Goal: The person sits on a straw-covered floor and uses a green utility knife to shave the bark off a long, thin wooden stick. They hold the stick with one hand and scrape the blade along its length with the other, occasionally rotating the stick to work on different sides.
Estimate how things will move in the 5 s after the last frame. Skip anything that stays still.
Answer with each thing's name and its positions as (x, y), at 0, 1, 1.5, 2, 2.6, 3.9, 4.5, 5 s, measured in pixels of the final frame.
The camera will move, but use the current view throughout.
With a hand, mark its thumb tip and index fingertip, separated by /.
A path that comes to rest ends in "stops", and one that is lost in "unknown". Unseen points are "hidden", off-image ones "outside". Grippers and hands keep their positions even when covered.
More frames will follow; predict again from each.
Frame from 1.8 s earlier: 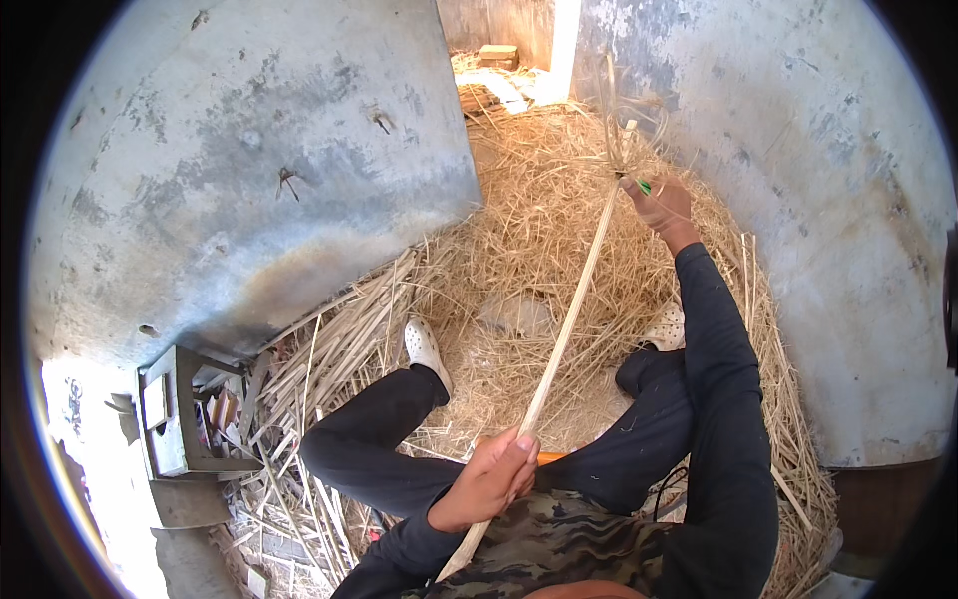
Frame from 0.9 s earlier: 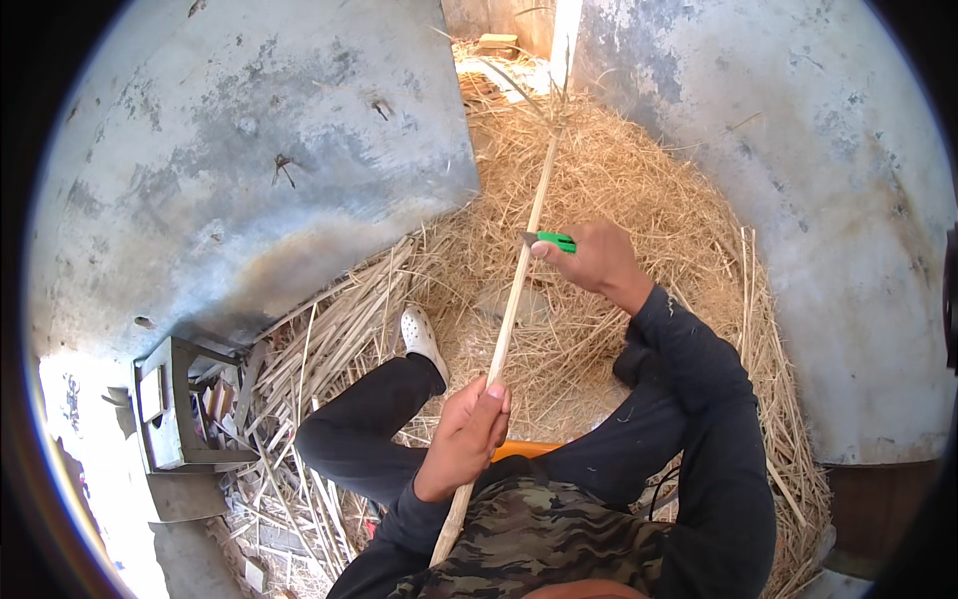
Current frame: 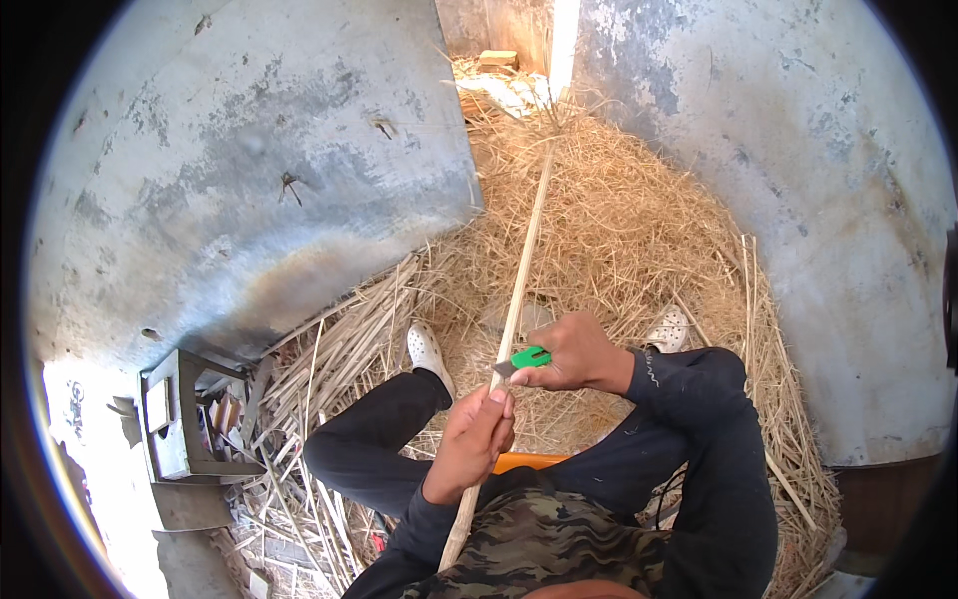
long thin wooden stick: (512, 322) (543, 339) (515, 323) (521, 327) (534, 328) (518, 329) (527, 332) (516, 334)
green utility knife: (527, 359) (606, 218) (540, 339) (563, 264) (580, 231) (551, 293) (571, 258) (553, 277)
left hand: (498, 389)/(508, 414) (525, 429)/(525, 454) (505, 384)/(515, 406) (514, 392)/(522, 410) (533, 412)/(532, 425) (533, 426)/(521, 412) (541, 442)/(528, 428) (506, 413)/(510, 388)
right hand: (515, 364)/(545, 343) (583, 216)/(602, 229) (529, 348)/(555, 324) (533, 298)/(552, 291) (554, 242)/(560, 244) (530, 311)/(553, 306) (547, 263)/(569, 277) (527, 312)/(559, 306)

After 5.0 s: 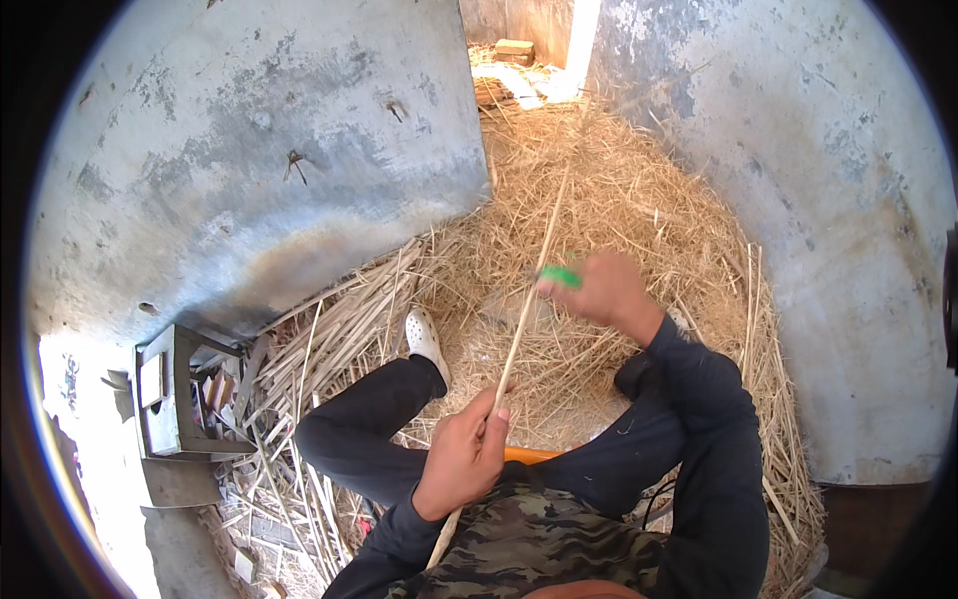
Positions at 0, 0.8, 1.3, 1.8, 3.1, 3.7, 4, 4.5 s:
long thin wooden stick: (519, 332) (494, 317) (518, 318) (546, 345) (499, 328) (549, 336) (504, 323) (502, 323)
green utility knife: (560, 276) (521, 321) (562, 254) (631, 201) (530, 298) (634, 173) (585, 228) (533, 295)
left hand: (505, 412)/(510, 387) (486, 387)/(480, 350) (497, 401)/(494, 364) (510, 442)/(506, 410) (494, 395)/(489, 367) (516, 420)/(511, 389) (499, 382)/(506, 356) (499, 388)/(503, 360)
right hand: (531, 311)/(564, 305) (508, 349)/(553, 318) (544, 266)/(582, 280) (608, 204)/(631, 224) (511, 320)/(547, 311) (608, 165)/(638, 202) (557, 233)/(598, 255) (515, 307)/(537, 295)

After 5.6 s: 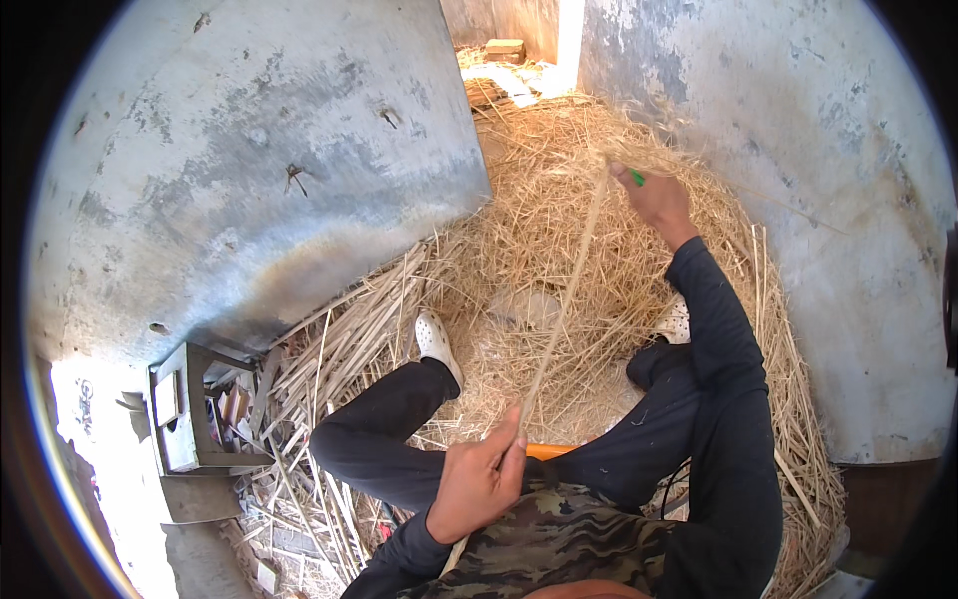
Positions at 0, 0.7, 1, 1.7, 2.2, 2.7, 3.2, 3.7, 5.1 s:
long thin wooden stick: (554, 341) (503, 325) (500, 336) (537, 343) (505, 331) (529, 341) (529, 344) (554, 350) (531, 328)
green utility knife: (633, 177) (525, 330) (528, 314) (584, 210) (547, 320) (577, 232) (569, 265) (628, 199) (570, 260)
left hand: (520, 439)/(516, 407) (500, 395)/(509, 370) (501, 406)/(504, 377) (522, 436)/(529, 410) (488, 393)/(518, 382) (511, 409)/(536, 400) (516, 421)/(539, 407) (524, 449)/(544, 435) (509, 427)/(504, 393)
right hand: (607, 176)/(639, 206) (509, 348)/(553, 329) (514, 307)/(560, 298) (567, 217)/(605, 236) (531, 337)/(571, 327) (550, 259)/(580, 275) (549, 275)/(559, 271) (604, 196)/(629, 228) (552, 273)/(596, 280)

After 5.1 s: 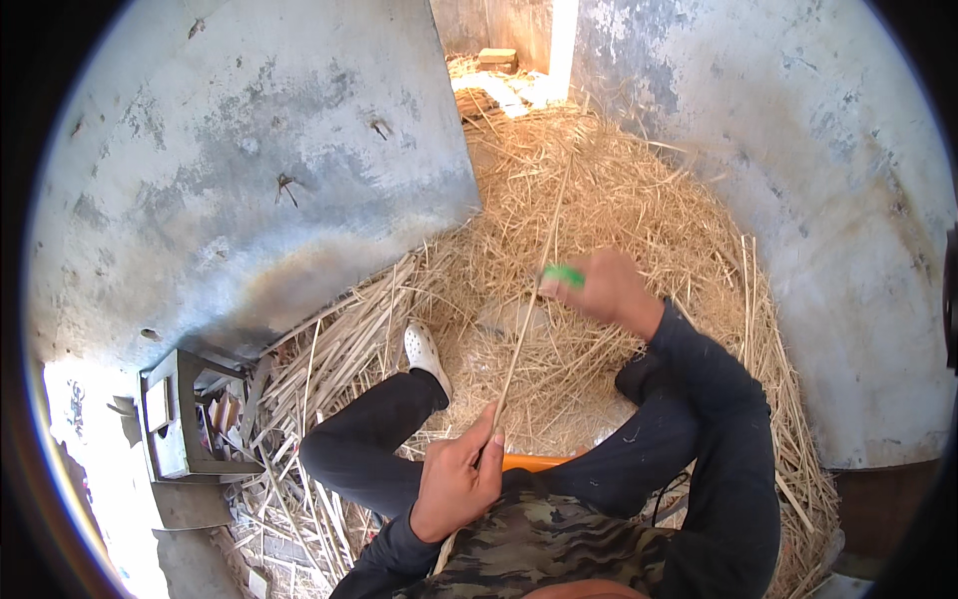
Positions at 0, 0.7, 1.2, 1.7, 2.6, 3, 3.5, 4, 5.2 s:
long thin wooden stick: (521, 341) (552, 351) (500, 347) (501, 345) (523, 368) (498, 347) (506, 350) (526, 358) (493, 340)
green utility knife: (561, 274) (623, 196) (538, 316) (540, 293) (615, 217) (532, 335) (551, 286) (597, 224) (525, 346)
left hand: (498, 440)/(493, 406) (519, 443)/(526, 421) (481, 387)/(493, 408) (481, 388)/(472, 420) (491, 430)/(495, 468) (481, 396)/(488, 434) (486, 404)/(490, 443) (497, 429)/(497, 466) (472, 400)/(476, 437)
right hand: (544, 287)/(588, 294) (603, 193)/(635, 226) (520, 339)/(557, 324) (518, 316)/(553, 303) (593, 210)/(623, 242) (515, 362)/(545, 335) (529, 301)/(554, 295) (567, 235)/(577, 247) (512, 358)/(543, 334)

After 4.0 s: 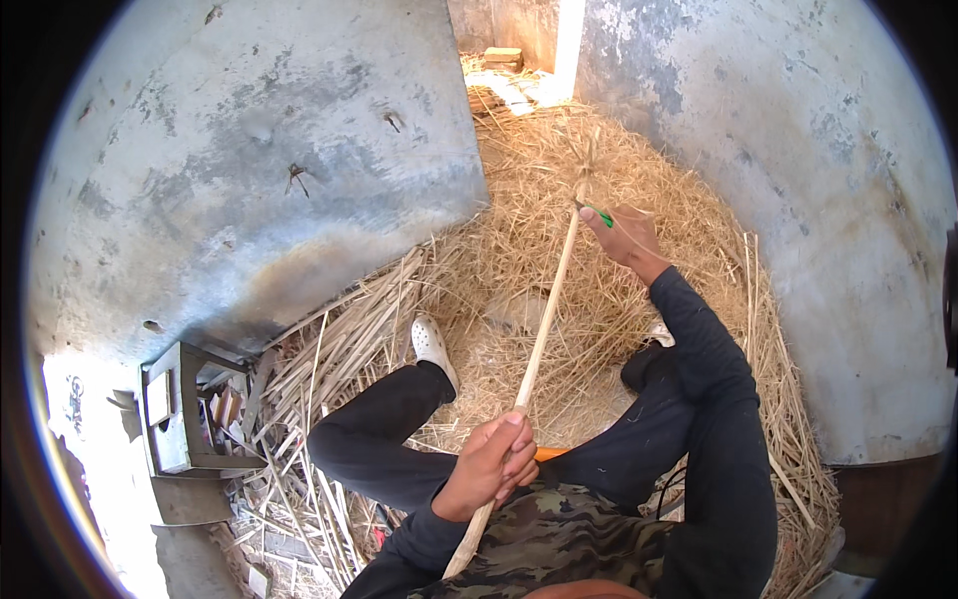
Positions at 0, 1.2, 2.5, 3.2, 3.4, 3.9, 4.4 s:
long thin wooden stick: (540, 343) (507, 326) (515, 320) (553, 334) (531, 331) (521, 331) (529, 338)
green utility knife: (602, 216) (536, 334) (540, 307) (624, 193) (597, 235) (545, 313) (566, 261)
left hand: (513, 413)/(514, 450) (487, 386)/(492, 423) (491, 391)/(497, 433) (517, 425)/(518, 461) (506, 407)/(513, 441) (515, 409)/(523, 429) (523, 426)/(520, 448)
right hand: (574, 226)/(582, 239) (524, 344)/(553, 322) (524, 307)/(538, 286) (602, 191)/(633, 214) (573, 237)/(601, 258) (532, 325)/(535, 308) (550, 274)/(567, 275)

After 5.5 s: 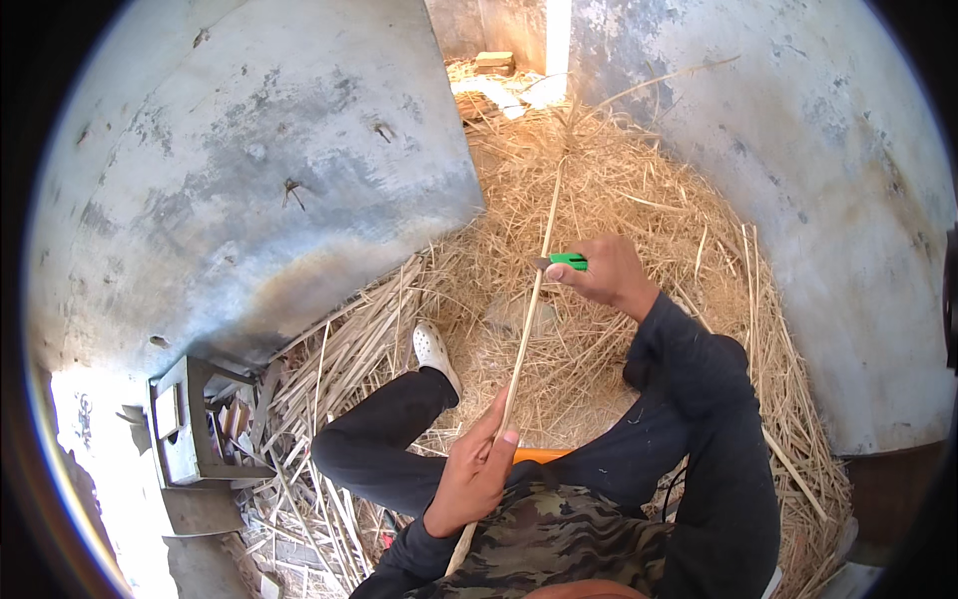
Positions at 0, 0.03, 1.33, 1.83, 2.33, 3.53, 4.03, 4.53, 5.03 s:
long thin wooden stick: (524, 343) (525, 343) (522, 344) (491, 333) (506, 332) (509, 331) (522, 338) stops
green utility knife: (566, 261) (566, 261) (560, 275) (521, 315) (551, 255) (537, 296) (559, 258) (555, 269) (552, 293)
left hand: (508, 430)/(501, 388) (508, 430)/(502, 389) (508, 426)/(501, 377) (485, 417)/(483, 366) (488, 430)/(486, 379) (512, 375)/(507, 338) (524, 412)/(513, 368) (519, 420)/(508, 377) (516, 431)/(502, 386)
right hand: (539, 291)/(576, 291) (542, 287)/(578, 290) (532, 316)/(563, 305) (510, 327)/(547, 307) (527, 280)/(565, 278) (525, 292)/(572, 296) (545, 263)/(563, 267) (539, 277)/(568, 280) (536, 294)/(550, 290)

